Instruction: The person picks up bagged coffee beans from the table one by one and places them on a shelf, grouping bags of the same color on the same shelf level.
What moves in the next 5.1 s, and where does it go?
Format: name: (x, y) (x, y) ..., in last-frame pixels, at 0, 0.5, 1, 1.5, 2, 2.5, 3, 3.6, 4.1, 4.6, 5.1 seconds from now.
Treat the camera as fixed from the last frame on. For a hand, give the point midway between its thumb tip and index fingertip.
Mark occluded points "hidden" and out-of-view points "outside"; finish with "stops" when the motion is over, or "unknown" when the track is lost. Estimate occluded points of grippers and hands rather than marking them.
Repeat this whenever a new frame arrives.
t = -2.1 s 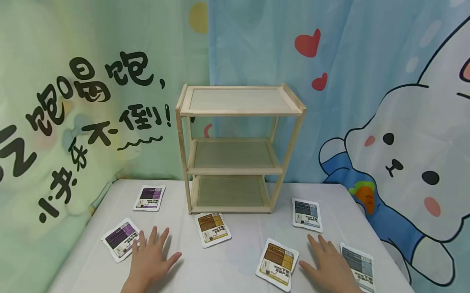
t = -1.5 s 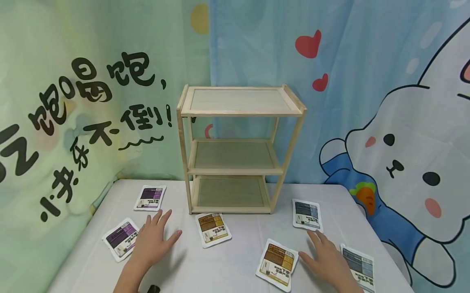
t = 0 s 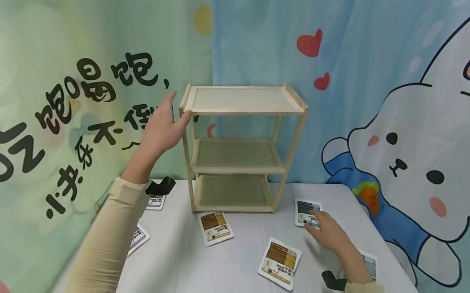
blue-gray coffee bag: (308, 214) (308, 214) (308, 214) (307, 213) (306, 208) (313, 186) (329, 140) (344, 87) (301, 71) (252, 75) (224, 88)
left hand: (204, 104) (207, 92) (207, 99) stops
right hand: (318, 215) (314, 207) (320, 206) (318, 207) (318, 202) (324, 180) (340, 135) (353, 86) (312, 71) (268, 75) (242, 85)

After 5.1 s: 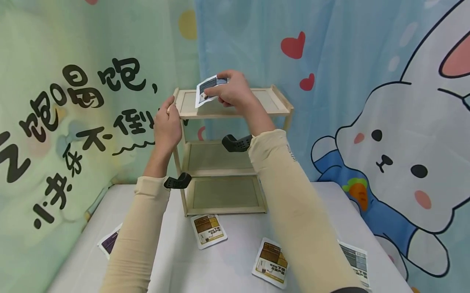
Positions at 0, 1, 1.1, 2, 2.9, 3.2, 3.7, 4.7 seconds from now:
blue-gray coffee bag: (211, 90) (195, 101) (195, 101) (203, 104) stops
right hand: (229, 88) (217, 98) (218, 98) (233, 96) (303, 162) (321, 187) (347, 227) (358, 258)

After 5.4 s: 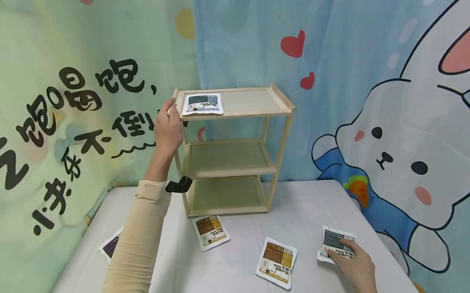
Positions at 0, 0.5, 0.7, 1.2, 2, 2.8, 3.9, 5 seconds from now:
blue-gray coffee bag: (337, 246) (317, 220) (309, 207) (299, 180) (282, 119) (260, 90) (253, 99) (259, 100)
right hand: (343, 237) (324, 214) (318, 203) (308, 177) (290, 122) (270, 94) (268, 98) (284, 97)

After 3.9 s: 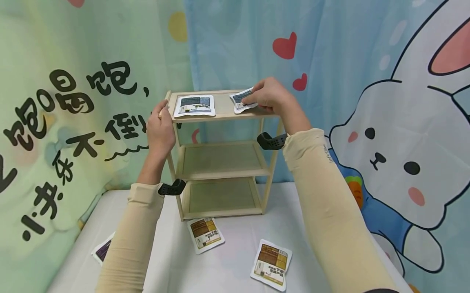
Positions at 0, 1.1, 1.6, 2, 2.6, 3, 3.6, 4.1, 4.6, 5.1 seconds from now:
brown-yellow coffee bag: (272, 265) (272, 265) (272, 265) (272, 265) (272, 265) (269, 264) (263, 254) (248, 222) (223, 185) (199, 157)
right hand: (261, 100) (276, 98) (285, 150) (299, 194) (296, 243) (286, 252) (273, 242) (259, 216) (238, 180) (215, 153)

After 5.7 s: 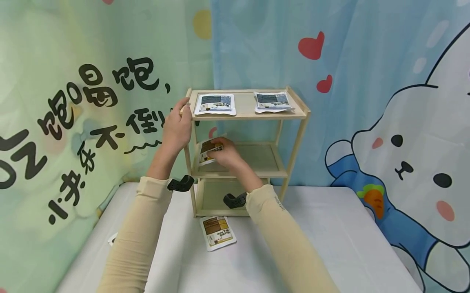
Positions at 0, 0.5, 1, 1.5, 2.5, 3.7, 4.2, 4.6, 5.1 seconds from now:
brown-yellow coffee bag: (218, 232) (218, 232) (218, 232) (218, 232) (218, 232) (217, 241) (232, 223) (247, 196) (253, 167)
right hand: (226, 147) (225, 152) (229, 154) (238, 158) (238, 225) (235, 232) (249, 216) (262, 191) (270, 162)

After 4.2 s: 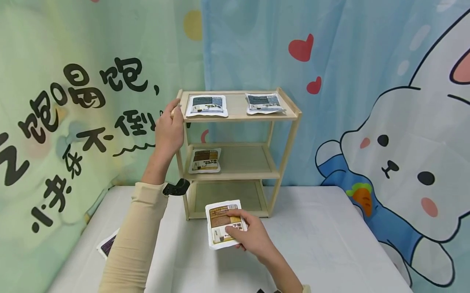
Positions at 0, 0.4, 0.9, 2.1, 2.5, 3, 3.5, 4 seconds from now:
brown-yellow coffee bag: (225, 224) (240, 197) (246, 168) (250, 155) (250, 157) stops
right hand: (242, 216) (255, 191) (262, 163) (264, 149) (265, 150) (266, 148) (259, 141) (293, 101)

